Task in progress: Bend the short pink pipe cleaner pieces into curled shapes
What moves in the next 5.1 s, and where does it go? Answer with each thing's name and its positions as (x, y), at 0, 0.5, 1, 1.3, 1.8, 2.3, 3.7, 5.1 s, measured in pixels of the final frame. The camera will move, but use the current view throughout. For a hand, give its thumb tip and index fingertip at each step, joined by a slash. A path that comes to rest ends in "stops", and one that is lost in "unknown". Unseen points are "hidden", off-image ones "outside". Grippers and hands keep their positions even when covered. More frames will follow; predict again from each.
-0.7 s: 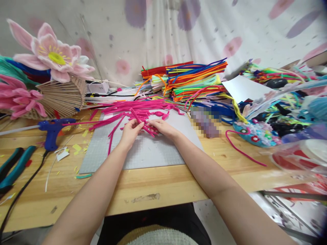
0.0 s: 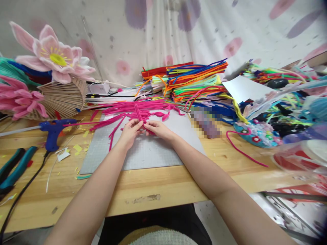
short pink pipe cleaner bundle: (142, 121) (139, 124) (135, 124) (134, 124) (139, 125) (140, 126) (144, 127) (137, 126)
left hand: (144, 122)/(141, 123) (137, 114)/(140, 116) (127, 115)/(130, 116) (128, 113)/(130, 115) (139, 120)/(137, 123) (143, 122)/(141, 121) (147, 128)/(145, 122) (136, 120)/(126, 119)
right hand: (143, 125)/(147, 131) (141, 125)/(143, 132) (137, 129)/(141, 135) (138, 128)/(141, 134) (144, 125)/(143, 128) (144, 130)/(146, 131) (145, 129)/(149, 131) (138, 130)/(142, 131)

